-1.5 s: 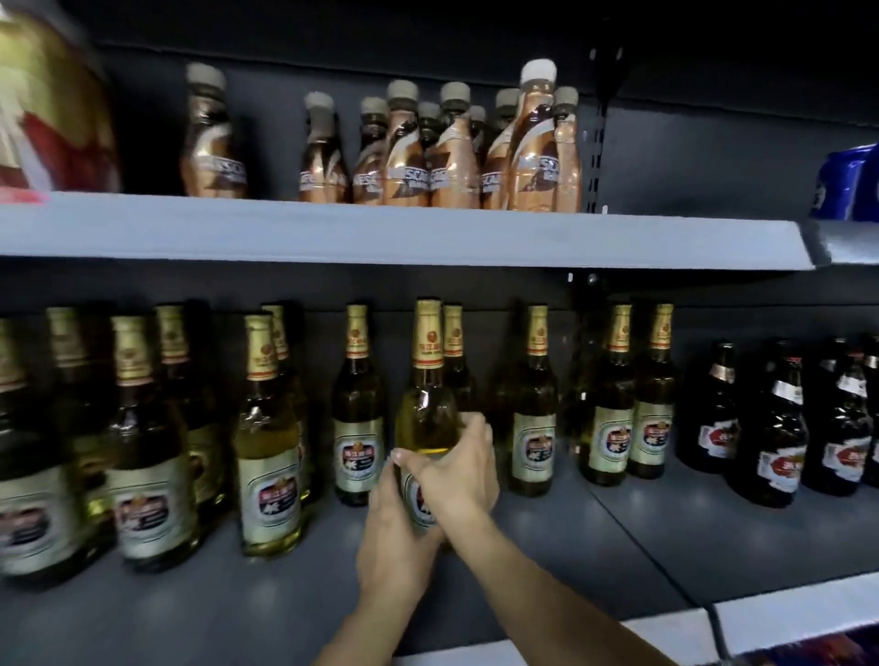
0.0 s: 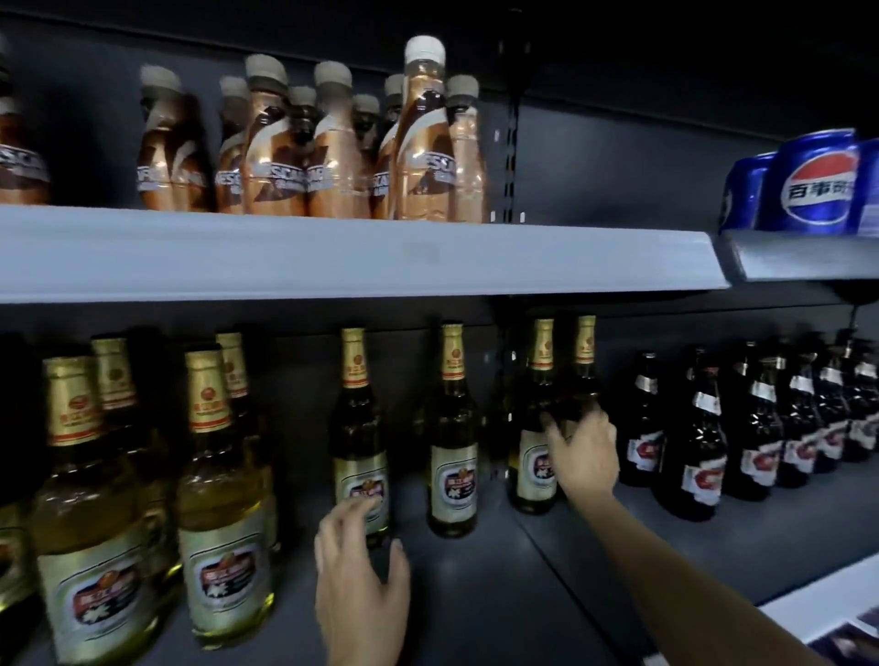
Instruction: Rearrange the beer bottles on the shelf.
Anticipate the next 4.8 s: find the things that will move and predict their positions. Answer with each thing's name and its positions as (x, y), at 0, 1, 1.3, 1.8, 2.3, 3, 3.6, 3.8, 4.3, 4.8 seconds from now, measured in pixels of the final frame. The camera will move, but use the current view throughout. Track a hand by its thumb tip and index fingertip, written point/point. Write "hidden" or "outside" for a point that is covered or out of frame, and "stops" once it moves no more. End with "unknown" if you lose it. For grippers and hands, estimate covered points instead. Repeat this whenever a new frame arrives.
tall yellow beer bottle with gold neck: (536, 423) (407, 476) (357, 482) (359, 483) (358, 485) (352, 475) (356, 480) (357, 480) (360, 496) (360, 496)
tall yellow beer bottle with gold neck: (582, 387) (582, 387) (582, 387) (582, 387) (582, 387) (586, 428) (485, 467) (476, 463) stops
left hand: (403, 552)/(390, 496) (436, 571)/(361, 499) (390, 569)/(334, 503) (396, 560)/(328, 501) (397, 569)/(332, 504) (385, 556)/(334, 498) (389, 552)/(326, 494) (388, 550)/(324, 493) (471, 545)/(431, 486) (637, 531)/(648, 492)
right hand: (544, 415)/(583, 406) (358, 491)/(414, 429) (314, 485)/(377, 427) (441, 476)/(478, 445) (474, 444)/(509, 433) (544, 449)/(579, 434) (448, 492)/(485, 461) (446, 491)/(484, 462) (623, 464)/(648, 449) (677, 489)/(705, 441)

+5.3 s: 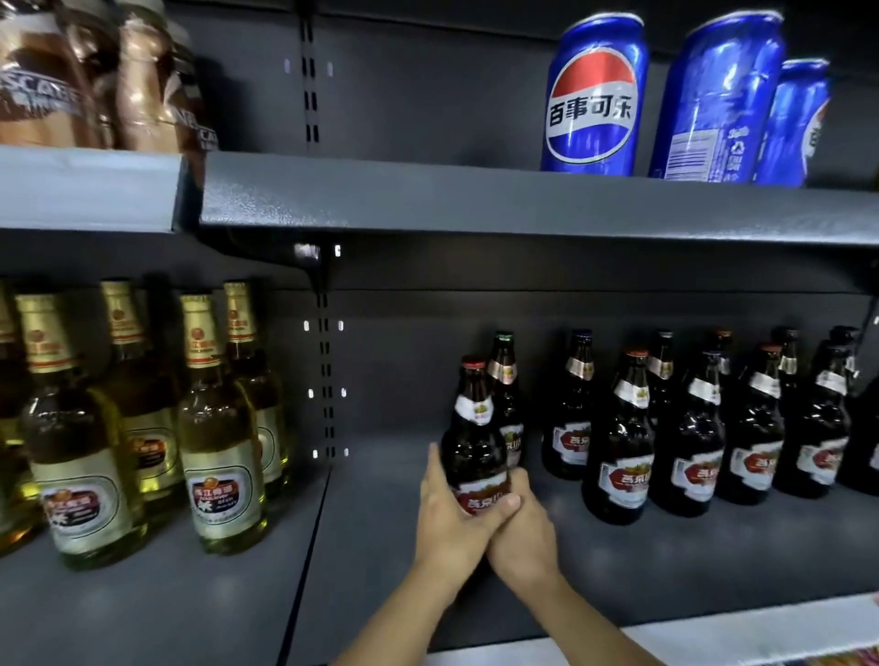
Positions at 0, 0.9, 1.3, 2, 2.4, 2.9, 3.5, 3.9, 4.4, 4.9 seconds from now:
dark beer bottle with red cap: (475, 446) (385, 420) (383, 417) (382, 418) (393, 395) stops
dark beer bottle with green cap: (507, 401) (501, 413) (497, 412) (463, 413) stops
dark beer bottle with orange cap: (622, 441) (622, 441) (622, 441) (622, 441) (622, 441) (564, 456) (380, 466) stops
left hand: (524, 505)/(452, 439) (401, 456)/(377, 426) (395, 453)/(371, 424) (394, 455)/(369, 428) (393, 432)/(352, 417) (487, 534)/(473, 464) (394, 542)/(372, 482) (388, 523)/(368, 465) (468, 492)/(463, 446) (492, 466)/(431, 429)
right hand: (473, 494)/(489, 477) (476, 450)/(535, 409) (476, 453)/(513, 428) (444, 454)/(483, 421) (607, 433)/(663, 423) (513, 489)/(576, 471) (366, 525)/(402, 458) (370, 515)/(406, 452) (579, 440)/(602, 414) (553, 451)/(587, 421)

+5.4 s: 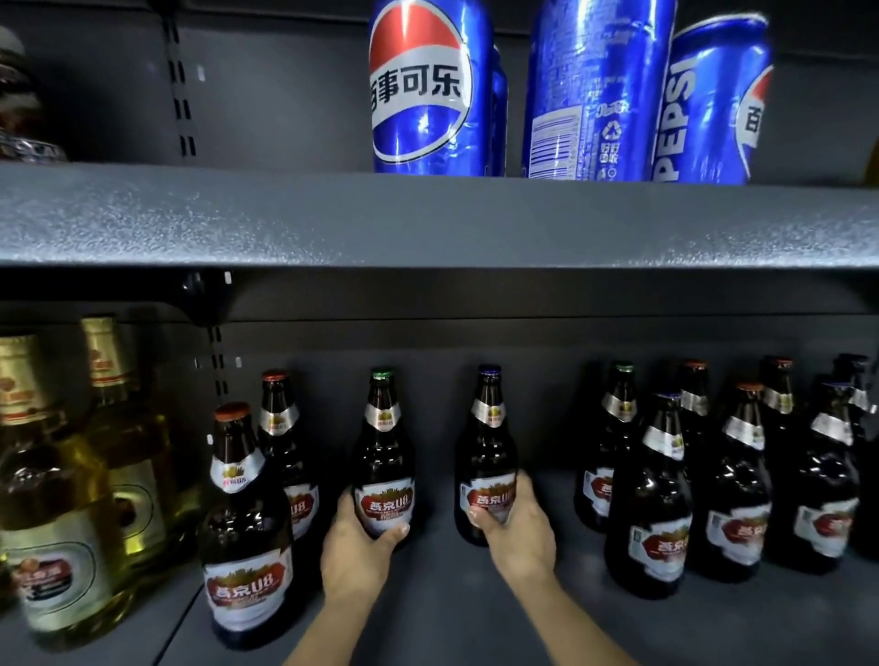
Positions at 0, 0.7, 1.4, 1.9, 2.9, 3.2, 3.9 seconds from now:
dark beer bottle with blue cap: (486, 457) (488, 459) (488, 459) (488, 459) (481, 455) (482, 455) (502, 443)
dark beer bottle with blue cap: (654, 499) (650, 494) (390, 517) (382, 511) stops
dark beer bottle with green cap: (610, 446) (610, 446) (610, 446) (610, 446) (607, 448) (573, 451) (580, 390)
left hand: (405, 531)/(363, 490) (469, 546)/(460, 508) (392, 582)/(370, 519) (393, 579)/(356, 523) (508, 515)/(453, 476) (505, 515)/(458, 480) (534, 526)/(496, 485)
right hand: (470, 511)/(509, 470) (620, 523)/(675, 478) (365, 568)/(421, 482) (384, 582)/(410, 503) (586, 480)/(639, 454) (556, 483)/(602, 455) (698, 509)/(768, 465)

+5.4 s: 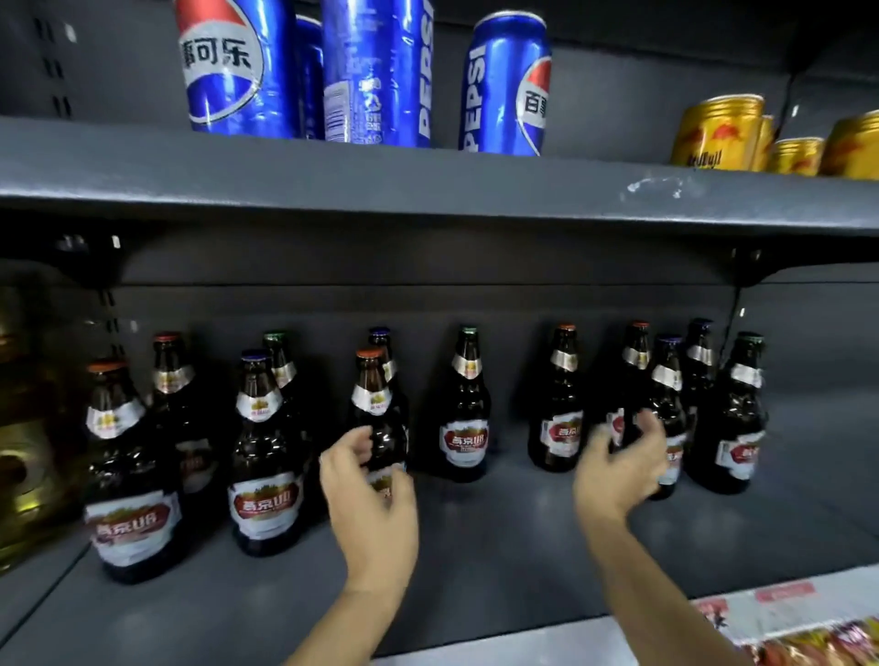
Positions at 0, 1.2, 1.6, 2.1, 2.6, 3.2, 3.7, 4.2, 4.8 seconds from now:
dark beer bottle with blue cap: (662, 416) (478, 439) (473, 445) (469, 446) (469, 447) (478, 443) stops
dark beer bottle with orange cap: (559, 400) (559, 400) (559, 400) (551, 403) (539, 353) stops
dark beer bottle with green cap: (733, 415) (733, 415) (733, 415) (733, 415) (733, 415) (726, 416) (622, 433) (567, 437) (558, 441)
left hand: (390, 472)/(371, 431) (485, 500)/(461, 461) (497, 507)/(460, 453) (495, 509)/(444, 443) (505, 514)/(444, 440) (577, 495)/(535, 452) (637, 513)/(579, 440) (587, 494)/(541, 441) (590, 491)/(533, 436)
right hand: (601, 427)/(631, 418) (454, 479)/(493, 438) (564, 419)/(578, 408) (534, 438)/(556, 420) (570, 403)/(603, 388) (708, 441)/(744, 409) (601, 456)/(642, 415) (576, 462)/(590, 420) (610, 431)/(641, 405)

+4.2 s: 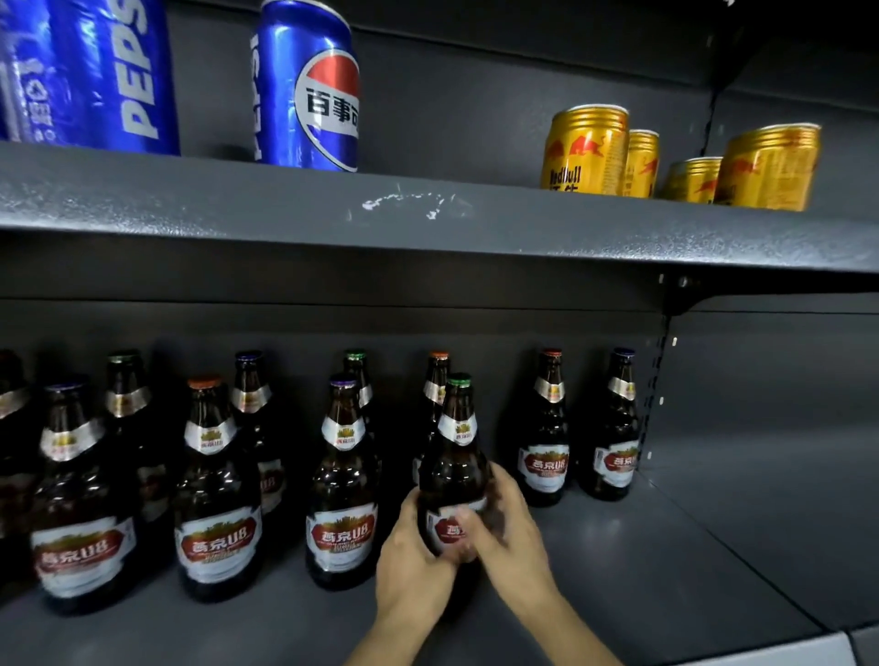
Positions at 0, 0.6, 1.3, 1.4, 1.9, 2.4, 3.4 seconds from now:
dark beer bottle with blue cap: (615, 426) (615, 426) (615, 426) (613, 427) (602, 447) (555, 467) (549, 464)
left hand: (469, 545)/(430, 482) (472, 543)/(420, 475) (470, 541)/(414, 475) stops
right hand: (447, 511)/(480, 460) (525, 468)/(565, 439) (595, 422)/(617, 419) (605, 429)/(654, 415) (579, 475)/(626, 442) (529, 496)/(574, 454) (521, 511)/(582, 464)

